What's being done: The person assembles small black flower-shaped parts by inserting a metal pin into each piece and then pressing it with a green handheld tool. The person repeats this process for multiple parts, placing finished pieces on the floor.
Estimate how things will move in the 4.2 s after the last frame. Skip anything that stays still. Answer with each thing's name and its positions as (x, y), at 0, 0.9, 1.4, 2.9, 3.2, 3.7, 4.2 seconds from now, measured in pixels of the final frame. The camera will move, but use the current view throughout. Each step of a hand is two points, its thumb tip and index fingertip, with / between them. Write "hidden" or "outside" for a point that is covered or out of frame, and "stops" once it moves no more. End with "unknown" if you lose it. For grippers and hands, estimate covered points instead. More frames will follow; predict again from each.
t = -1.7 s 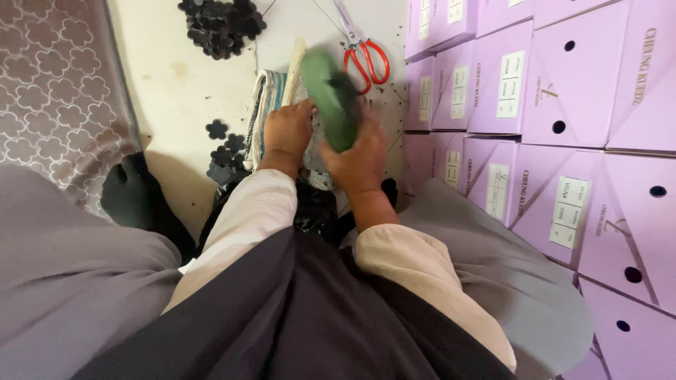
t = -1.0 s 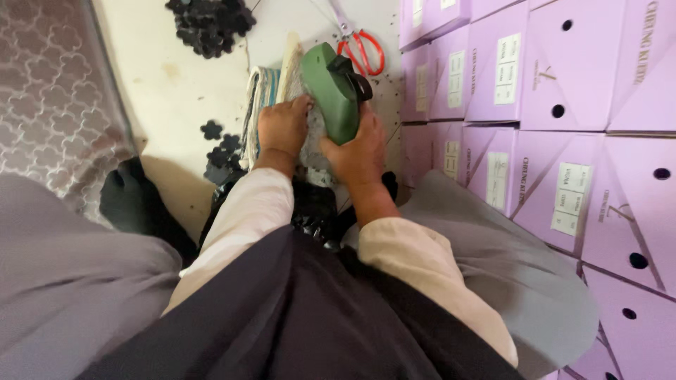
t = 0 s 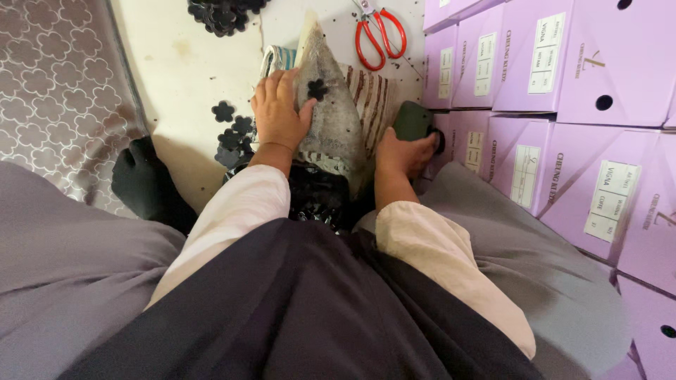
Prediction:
metal punch pin: hidden (332, 52) (333, 51) (331, 102) (358, 102) (359, 94) (342, 96)
black flower-shaped piece: (317, 90) (320, 36) (323, 29) hidden hidden hidden hidden
black flower-shaped piece: hidden hidden hidden (227, 110) (293, 79) (320, 98) (320, 98)
left hand: (312, 103)/(295, 70) (314, 48)/(309, 38) (308, 39)/(310, 31) (232, 116)/(218, 111) (286, 81)/(280, 77) (294, 89)/(291, 79) (314, 102)/(288, 101)
right hand: (390, 131)/(435, 136) (337, 72)/(339, 64) (341, 67)/(337, 67) (339, 109)/(340, 117) (361, 105)/(365, 110) (363, 97)/(367, 97) (343, 97)/(346, 91)

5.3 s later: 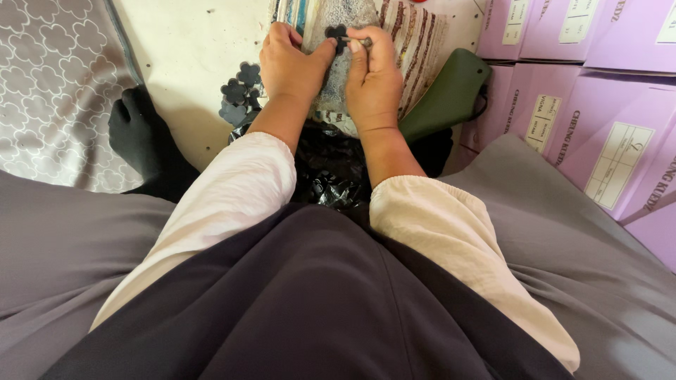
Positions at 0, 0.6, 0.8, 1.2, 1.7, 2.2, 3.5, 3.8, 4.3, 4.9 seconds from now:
green plastic shoe last: (448, 95) (448, 95) (448, 95) (448, 95) (448, 95) (448, 95) (446, 81) (437, 70) (352, 31) (359, 27)
left hand: (331, 43)/(296, 46) (324, 42)/(294, 42) (326, 35)/(294, 34) (330, 42)/(294, 34) (331, 44)/(294, 36) (343, 50)/(344, 22) (341, 36)/(340, 29) stops
right hand: (354, 42)/(357, 33) (353, 44)/(356, 35) (353, 52)/(355, 42) (357, 47)/(359, 38) (351, 45)/(354, 36) (351, 48)/(353, 34) (409, 94)/(447, 108) (399, 85)/(444, 95) (348, 93)/(397, 34) (350, 91)/(409, 25)

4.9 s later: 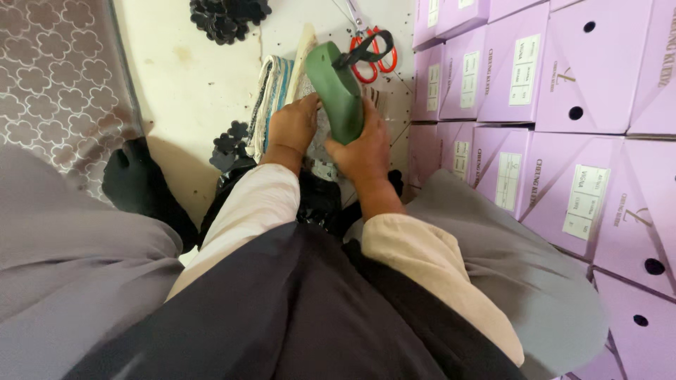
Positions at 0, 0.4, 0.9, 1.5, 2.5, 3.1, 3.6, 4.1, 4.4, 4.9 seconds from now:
green plastic shoe last: (336, 93) (339, 99) (338, 98) (331, 99) (394, 134) (400, 140) stops
metal punch pin: hidden hidden hidden hidden hidden (322, 100) (330, 64) (326, 69) (330, 61) (337, 62)
black flower-shaped piece: hidden hidden hidden hidden (316, 104) (310, 93) (314, 42) (316, 45) (324, 39) (330, 46)
left hand: (317, 102)/(318, 98) (316, 104)/(318, 100) (318, 103)/(317, 100) (317, 101)/(315, 103) (317, 110)/(315, 91) (313, 107)/(299, 85) (309, 50)/(304, 43) (307, 51)/(305, 45) (316, 49)/(313, 44) (322, 53)/(321, 42)
right hand: (330, 135)/(367, 93) (331, 144)/(367, 101) (330, 134)/(371, 96) (331, 145)/(362, 98) (372, 144)/(417, 148) (328, 104)/(328, 98) (337, 80)/(348, 67) (341, 79)/(325, 93) (335, 74)/(328, 81) (342, 68)/(337, 73)

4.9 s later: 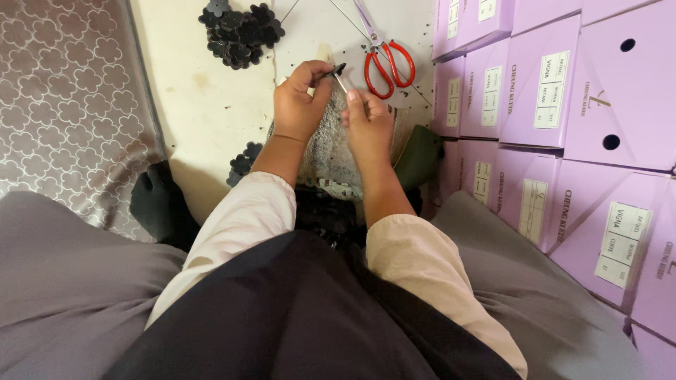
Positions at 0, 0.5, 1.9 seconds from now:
metal punch pin: (344, 87) (343, 86) (368, 112)
left hand: (327, 80)/(326, 69) (333, 81)/(323, 67) (226, 59)/(216, 53)
right hand: (349, 92)/(345, 97) (341, 93)/(341, 103) (364, 116)/(350, 125)

